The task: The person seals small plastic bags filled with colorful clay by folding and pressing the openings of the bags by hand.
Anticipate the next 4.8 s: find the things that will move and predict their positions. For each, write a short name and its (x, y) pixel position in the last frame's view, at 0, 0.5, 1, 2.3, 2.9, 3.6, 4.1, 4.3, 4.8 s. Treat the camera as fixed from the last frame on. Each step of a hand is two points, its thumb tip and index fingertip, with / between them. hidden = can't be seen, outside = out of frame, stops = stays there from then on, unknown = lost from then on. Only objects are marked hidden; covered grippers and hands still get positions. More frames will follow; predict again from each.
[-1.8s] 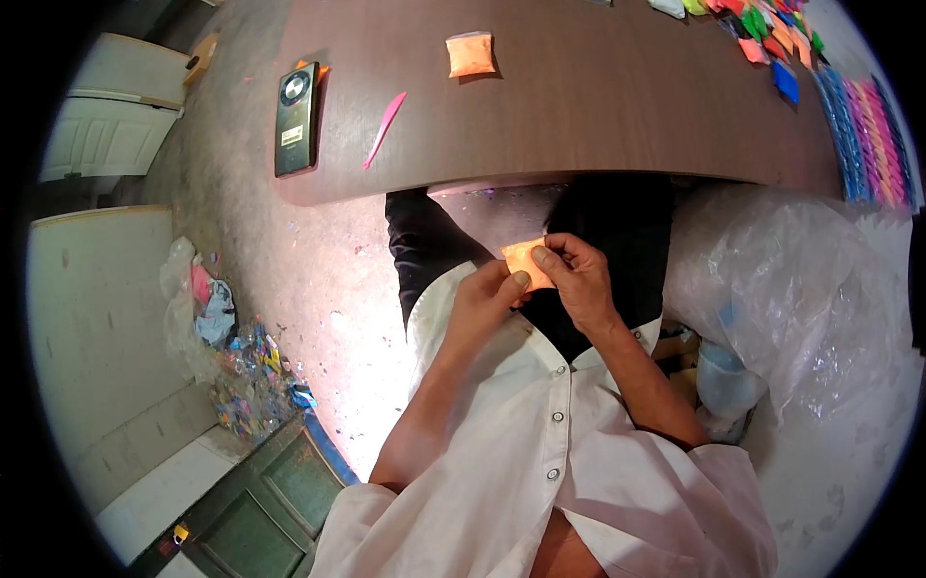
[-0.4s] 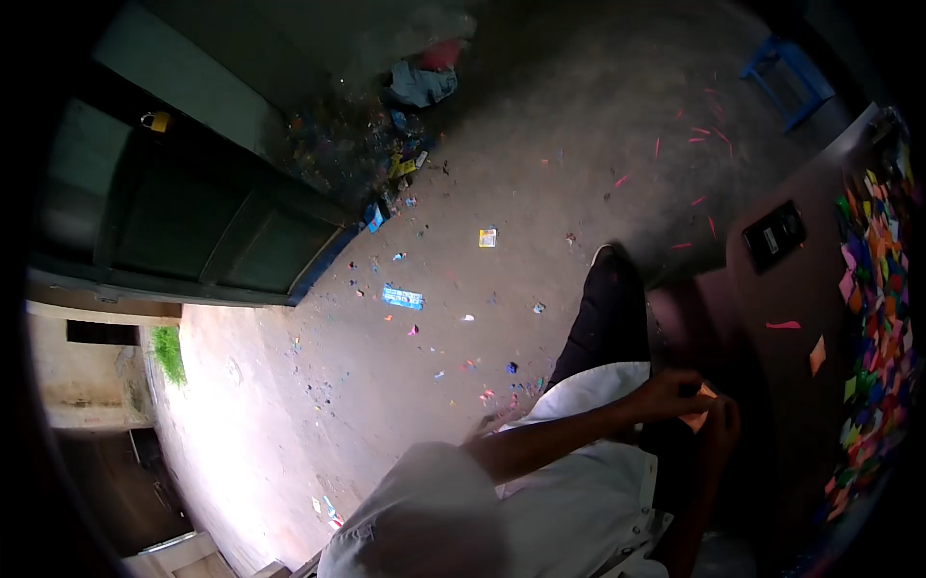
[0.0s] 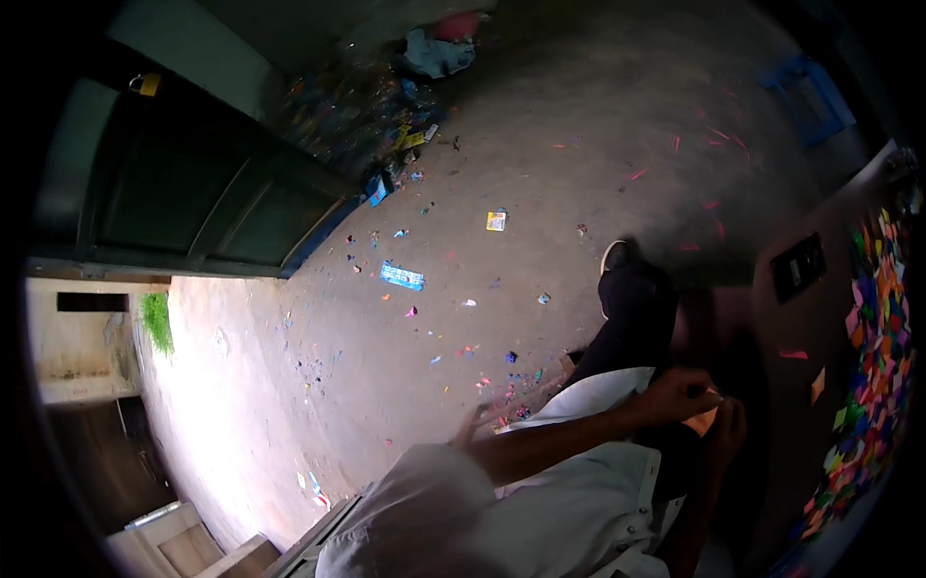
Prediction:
small bag of orange clay: (703, 416) (739, 384) (778, 442) (794, 447) (798, 441) stops
left hand: (717, 398)/(704, 400) (740, 396)/(727, 387) (768, 459)/(764, 443) (809, 431)/(798, 433) (805, 437)/(793, 439) (801, 440)/(795, 437) (796, 440)/(787, 437) (799, 450)/(790, 441) (802, 447)/(790, 438)
right hand: (728, 399)/(717, 397) (760, 377)/(743, 366) (756, 460)/(802, 411) (804, 441)/(797, 440) (809, 441)/(802, 437) (807, 439)/(801, 435) (808, 438)/(799, 430) (809, 443)/(802, 432) (801, 440)/(793, 429)

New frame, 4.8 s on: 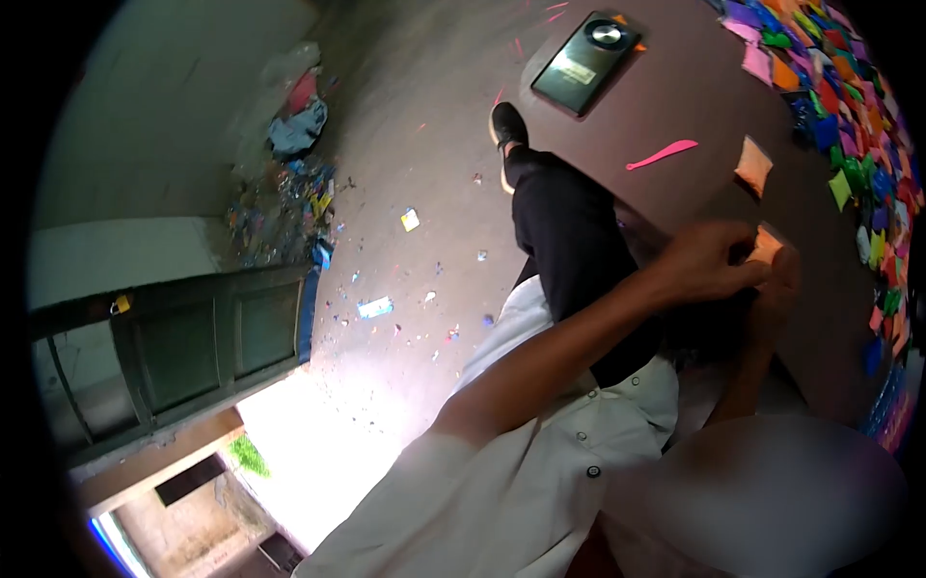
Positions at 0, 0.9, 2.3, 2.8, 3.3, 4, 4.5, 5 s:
small bag of orange clay: (764, 249) (752, 260) (741, 275) (748, 268) (752, 261) (763, 250) (767, 241) (770, 237)
left hand: (759, 267)/(734, 262) (751, 257)/(730, 257) (752, 246)/(746, 257) (751, 246)/(735, 256) (754, 242)/(736, 256) (753, 255)/(733, 256) stops

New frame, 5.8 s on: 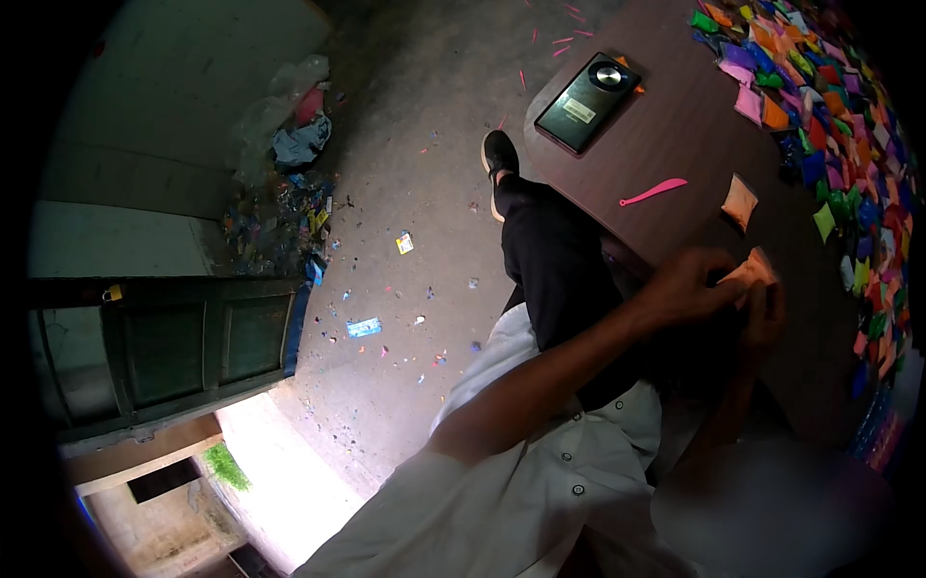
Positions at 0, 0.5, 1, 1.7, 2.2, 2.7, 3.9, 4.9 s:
small bag of orange clay: (751, 273) (745, 278) (740, 283) (727, 300) (722, 304) (729, 293) (743, 278) (744, 280)
left hand: (736, 285)/(726, 288) (735, 288)/(721, 288) (733, 285)/(720, 284) (733, 276)/(731, 279) (735, 279)/(728, 284) (731, 265)/(726, 276) (735, 286)/(718, 290) (736, 298)/(713, 290)

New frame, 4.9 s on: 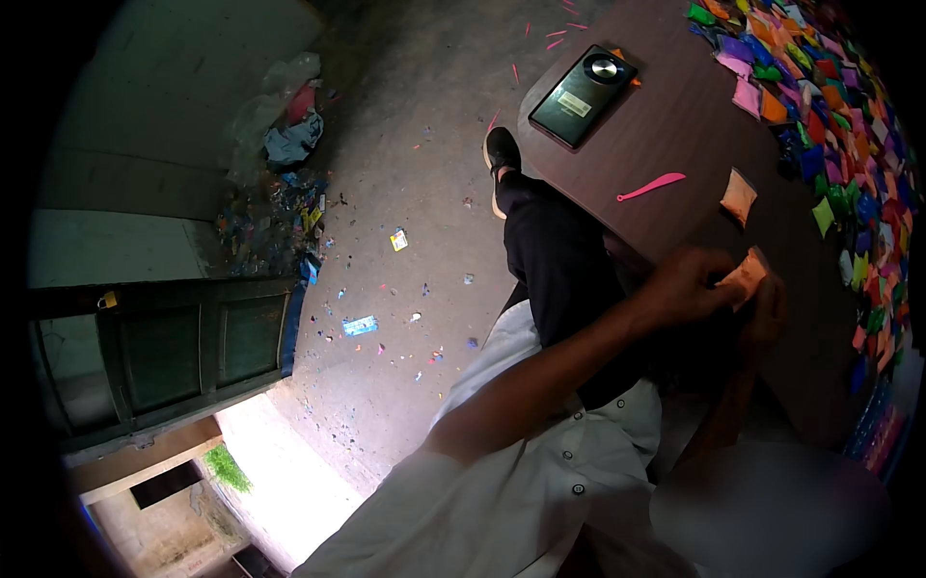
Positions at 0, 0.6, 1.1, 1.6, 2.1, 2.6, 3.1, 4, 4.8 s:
small bag of orange clay: (744, 276) (737, 276) (739, 274) (739, 275) (738, 280) (731, 285) (722, 297) (726, 298) (753, 300)
pink plastic clay knife: (651, 185) (651, 185) (651, 185) (651, 185) (651, 185) (651, 185) (651, 185) (651, 185) (661, 228)
left hand: (736, 294)/(713, 287) (733, 296)/(716, 285) (733, 293)/(721, 283) (735, 300)/(726, 283) (734, 293)/(728, 289) (736, 287)/(731, 282) (736, 268)/(734, 272) (727, 261)/(722, 272) (657, 265)/(669, 239)
right hand: (762, 281)/(751, 280) (760, 282)/(750, 272) (761, 279)/(752, 257) (765, 279)/(752, 259) (763, 281)/(749, 263) (757, 275)/(744, 274) (747, 279)/(739, 278) (752, 285)/(743, 287) (745, 325)/(771, 305)

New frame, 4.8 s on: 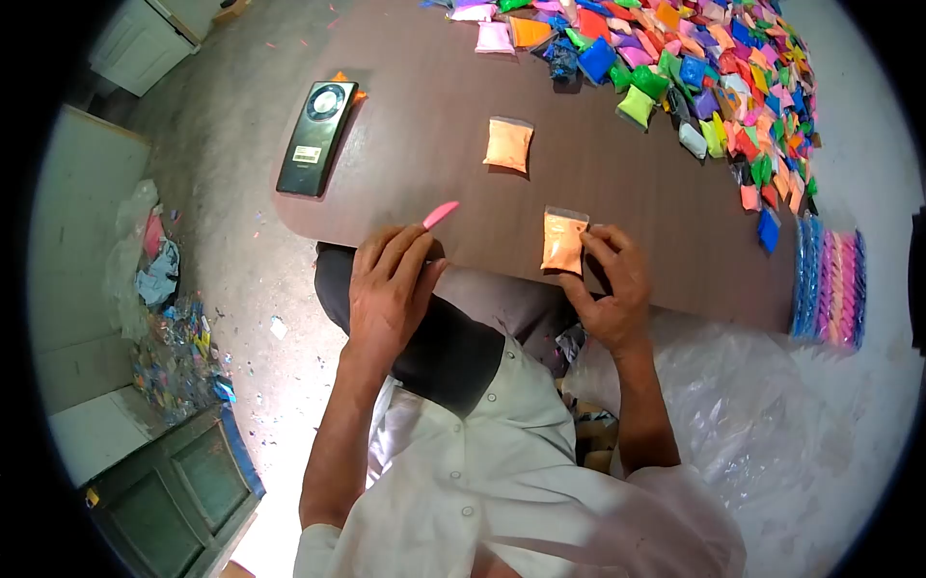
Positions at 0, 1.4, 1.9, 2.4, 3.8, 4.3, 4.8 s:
pink plastic clay knife: (428, 224) (552, 252) (570, 246) (577, 245) (537, 256) (523, 246) (505, 243)
left hand: (433, 264)/(428, 235) (544, 246)/(548, 242) (556, 246)/(564, 238) (562, 253)/(570, 244) (531, 266)/(527, 266) (515, 263)/(513, 264) (496, 259)/(496, 255)
right hand: (570, 270)/(586, 236) (570, 280)/(576, 263) (569, 283)/(577, 267) (572, 280)/(578, 266) (558, 275)/(577, 246) (553, 278)/(575, 246) (550, 276)/(571, 245)

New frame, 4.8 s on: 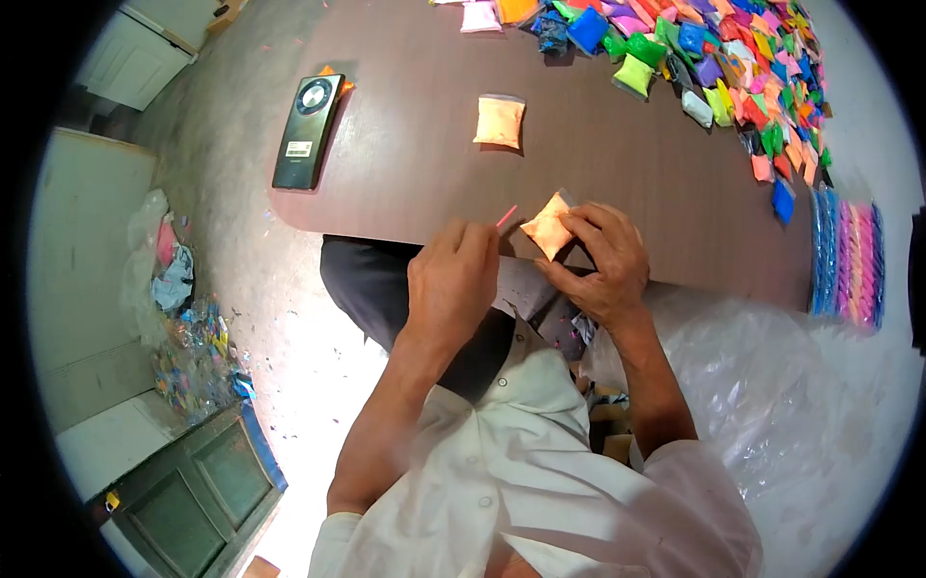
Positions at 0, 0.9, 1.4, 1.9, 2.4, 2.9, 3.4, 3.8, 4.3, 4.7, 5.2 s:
small bag of orange clay: (550, 225) (547, 221) (547, 216) (550, 213) (545, 224) (538, 221) (543, 226) (537, 228) (545, 151) (539, 134) (530, 119)
pink plastic clay knife: (501, 223) (512, 224) (522, 229) (532, 234) (444, 191) (441, 190) (439, 194) (433, 194) (425, 188) stops
left hand: (491, 240)/(489, 236) (499, 241)/(498, 239) (517, 249)/(518, 247) (526, 252)/(525, 244) (439, 207)/(436, 202) (436, 201)/(431, 195) (431, 209)/(428, 203) (425, 209)/(423, 204) (416, 203)/(414, 198) (419, 201)/(416, 196) (423, 197)/(421, 193)
right hand: (549, 255)/(569, 221) (561, 246)/(569, 223) (559, 240)/(572, 219) (567, 232)/(576, 216) (556, 262)/(565, 223) (524, 288)/(543, 224) (541, 290)/(559, 230) (546, 264)/(554, 224) (576, 162)/(563, 144) (540, 161)/(545, 133) (530, 144)/(533, 122)

